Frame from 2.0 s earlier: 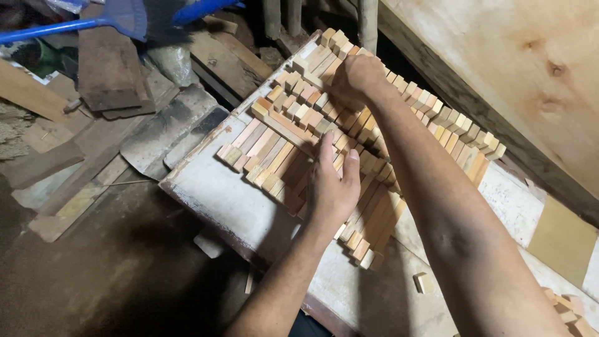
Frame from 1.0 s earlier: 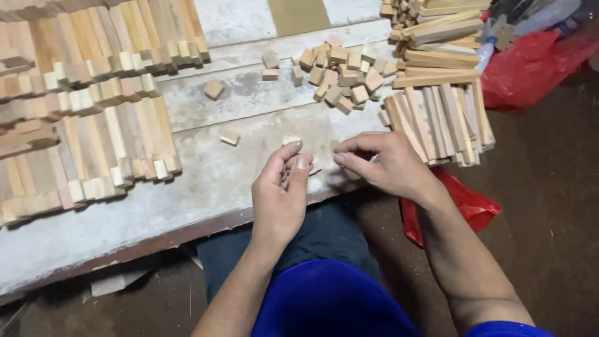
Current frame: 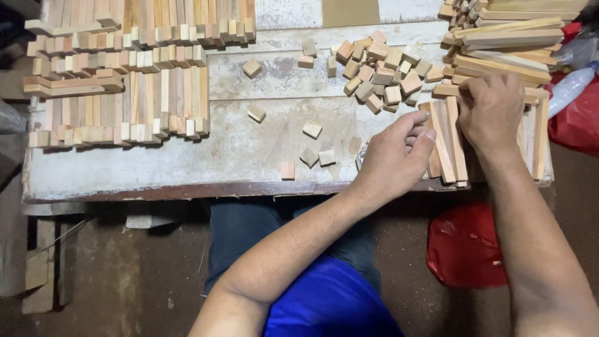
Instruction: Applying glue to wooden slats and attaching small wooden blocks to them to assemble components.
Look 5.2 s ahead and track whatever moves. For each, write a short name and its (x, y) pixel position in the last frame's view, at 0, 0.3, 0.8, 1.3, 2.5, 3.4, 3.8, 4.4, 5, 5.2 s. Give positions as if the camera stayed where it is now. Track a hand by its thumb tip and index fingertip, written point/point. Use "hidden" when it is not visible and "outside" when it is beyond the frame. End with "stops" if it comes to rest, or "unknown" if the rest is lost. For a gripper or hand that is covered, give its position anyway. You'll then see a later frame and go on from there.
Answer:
orange-tan wooden slat: hidden (476, 116) (395, 140) (321, 178) (327, 178) (322, 186) (325, 191) (327, 196) (328, 195) (326, 164)
thin glue applicator stick: hidden hidden hidden hidden (386, 182) (386, 173) (388, 170) (377, 164) (382, 157) (358, 200)
left hand: (431, 133)/(430, 116) (434, 130)/(430, 112) (401, 132)/(398, 110) (316, 142)/(318, 138) (328, 157)/(335, 144) (322, 164)/(332, 156) (326, 170)/(337, 161) (330, 173)/(343, 164) (329, 174)/(343, 163) (323, 143)/(335, 134)
right hand: (459, 94)/(467, 87) (461, 92)/(470, 89) (397, 136)/(407, 125) (319, 184)/(319, 174) (346, 190)/(342, 197) (396, 177)/(398, 177) (401, 175)/(396, 180) (393, 167)/(387, 170) (395, 161)/(390, 164) (369, 201)/(365, 196)

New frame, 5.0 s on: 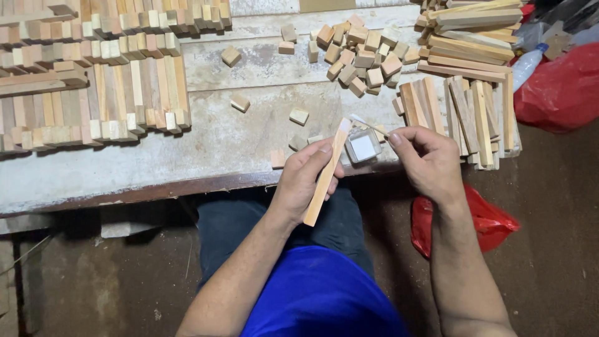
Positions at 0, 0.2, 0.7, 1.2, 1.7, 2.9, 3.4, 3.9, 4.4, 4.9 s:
orange-tan wooden slat: (328, 172) (324, 142) (319, 137) (322, 137) (335, 141) (317, 161) (317, 178) (321, 184) (324, 188) (331, 191)
thin glue applicator stick: (379, 130) (361, 172) (352, 191) (355, 187) (385, 149) hidden hidden hidden hidden hidden
small tan wooden block: hidden hidden hidden hidden hidden (354, 122) (344, 137) (355, 145) (357, 149) (354, 142)
left hand: (329, 149)/(340, 140) (320, 119)/(331, 111) (314, 116)/(324, 108) (316, 116)/(325, 109) (333, 119)/(342, 114) (326, 128)/(335, 125) (329, 143)/(340, 147) (340, 146)/(351, 154) (343, 151)/(355, 158) (341, 145)/(354, 156)
right hand: (392, 134)/(387, 137) (371, 172)/(366, 168) (358, 194)/(354, 188) (356, 190)/(354, 183) (390, 155)/(389, 149) (354, 138)/(363, 101) (346, 158)/(353, 119) (350, 151)/(345, 118) (361, 156)/(344, 130) (358, 143)/(340, 139)

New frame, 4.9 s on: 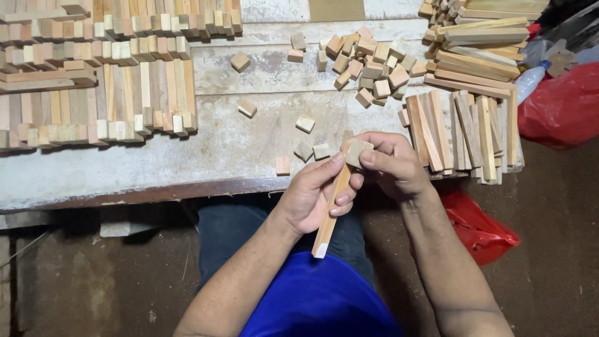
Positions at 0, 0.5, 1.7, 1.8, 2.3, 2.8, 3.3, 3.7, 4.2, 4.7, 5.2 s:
orange-tan wooden slat: (335, 201) (333, 202) (265, 165) (264, 166) (295, 177) (301, 184) (302, 185) (308, 184) (313, 191) (313, 203) (314, 206)
small tan wooden block: (358, 154) (353, 151) (287, 208) (284, 209) (292, 226) (296, 231) (297, 234) (306, 232) (312, 240) (313, 254) (310, 259)
small cream wooden block: (305, 124) (305, 124) (303, 124) (306, 120) (320, 151) (333, 155) (329, 156) (341, 147) (339, 146) (332, 152) (337, 161)
left hand: (346, 156)/(358, 168) (343, 154)/(349, 166) (262, 141)/(264, 132) (265, 143)/(266, 133) (312, 148)/(313, 154) (323, 155)/(321, 160) (324, 158)/(324, 165) (306, 150)/(323, 148) (313, 154)/(329, 152) (321, 156)/(333, 162) (325, 160)/(336, 169)
right hand: (362, 154)/(344, 149) (351, 150)/(339, 150) (320, 134)/(302, 114) (312, 133)/(309, 116) (324, 168)/(323, 149) (335, 170)/(339, 139) (329, 178)/(330, 140) (340, 164)/(341, 137) (336, 151)/(344, 132) (336, 154)/(336, 135) (342, 161)/(335, 146)

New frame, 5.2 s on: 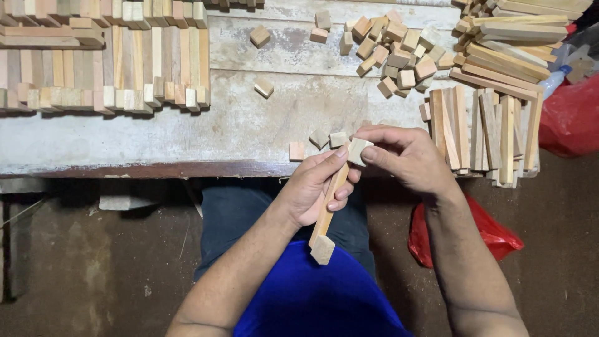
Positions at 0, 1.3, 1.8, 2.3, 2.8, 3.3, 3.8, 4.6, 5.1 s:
orange-tan wooden slat: (330, 197) (334, 196) (335, 198) (343, 184) (294, 147) (213, 67) (152, 37) (146, 33) (155, 36)
small tan wooden block: (323, 250) (324, 249) (325, 251) (333, 233) (321, 190) hidden hidden hidden (200, 30)
small cream wooden block: (359, 152) (361, 147) (360, 148) (357, 126) (275, 93) (175, 42) (121, 32) (108, 29) (109, 31)
left hand: (347, 149)/(357, 160) (348, 147)/(356, 163) (348, 149)/(361, 160) (349, 167)/(361, 166) (291, 128)/(306, 126) (187, 100)/(200, 90) (144, 73)/(159, 65) (151, 68)/(163, 60) (330, 102)/(327, 88)
right hand: (364, 152)/(357, 136) (361, 150)/(345, 139) (359, 151)/(343, 142) (351, 128)/(354, 144) (289, 153)/(299, 151) (230, 82)/(233, 72) (174, 44)/(178, 36) (182, 33)/(175, 25) (354, 106)/(351, 94)

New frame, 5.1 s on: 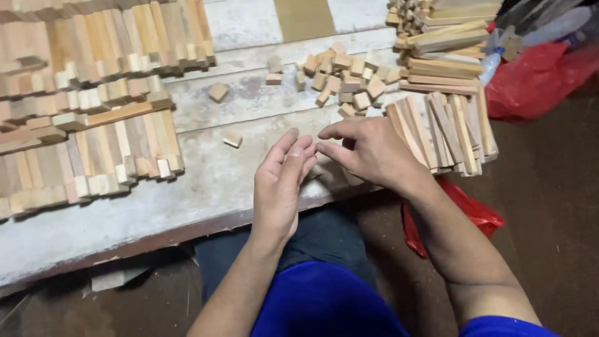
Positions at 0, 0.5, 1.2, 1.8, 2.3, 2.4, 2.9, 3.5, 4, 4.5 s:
thin glue applicator stick: (387, 176) (387, 176) (387, 176) (376, 175) (380, 174) (375, 178) (374, 175) (362, 213) (358, 229) (358, 223)
pale peach wooden slat: hidden (439, 142) (322, 193) (317, 201) (328, 207) (332, 209) (335, 210) (317, 185) (315, 179) (314, 179)
left hand: (300, 149)/(294, 133) (388, 154)/(376, 137) (323, 168)/(325, 159) (317, 181)/(320, 168) (330, 185)/(335, 173) (335, 186)/(340, 174) (338, 188)/(345, 174) (311, 163)/(322, 154) (309, 160)/(318, 148) (308, 159)/(317, 147)
right hand: (322, 146)/(317, 135) (424, 143)/(430, 144) (396, 177)/(394, 159) (381, 177)/(379, 176) (392, 176)/(387, 174) (383, 181)/(380, 176) (382, 175)/(379, 173) (372, 213)/(369, 208) (365, 234)/(362, 227) (369, 229)/(366, 220)

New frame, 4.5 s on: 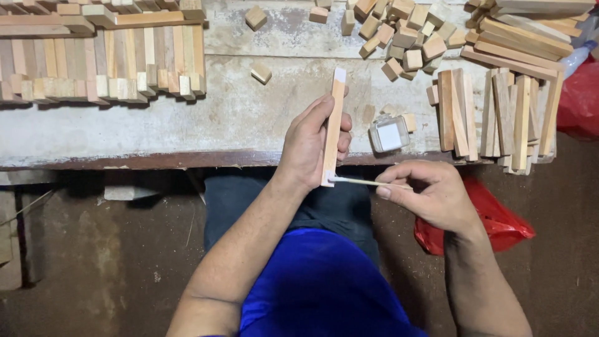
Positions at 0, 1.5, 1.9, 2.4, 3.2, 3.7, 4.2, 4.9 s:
thin glue applicator stick: (370, 183) (413, 141) hidden hidden hidden hidden hidden hidden
pale peach wooden slat: (333, 127) (328, 132) (339, 118) (344, 130) (335, 174) (335, 178) (342, 178) (342, 179)
small pinkish wooden block: hidden (399, 55) (374, 109) (372, 118) (369, 131) (369, 134) (359, 117) (365, 118)
left hand: (332, 101)/(345, 92) (328, 98)/(338, 89) (347, 115)/(351, 87) (376, 135)/(364, 105) (357, 128)/(369, 136) (356, 133)/(368, 143) (349, 121)/(367, 126) (350, 125)/(369, 129)
right hand: (379, 193)/(379, 182) (411, 56)/(411, 50) (376, 108)/(379, 105) (374, 120)/(378, 109) (376, 129)/(367, 113) (374, 129)/(356, 123) (354, 102)/(354, 123) (362, 105)/(373, 134)

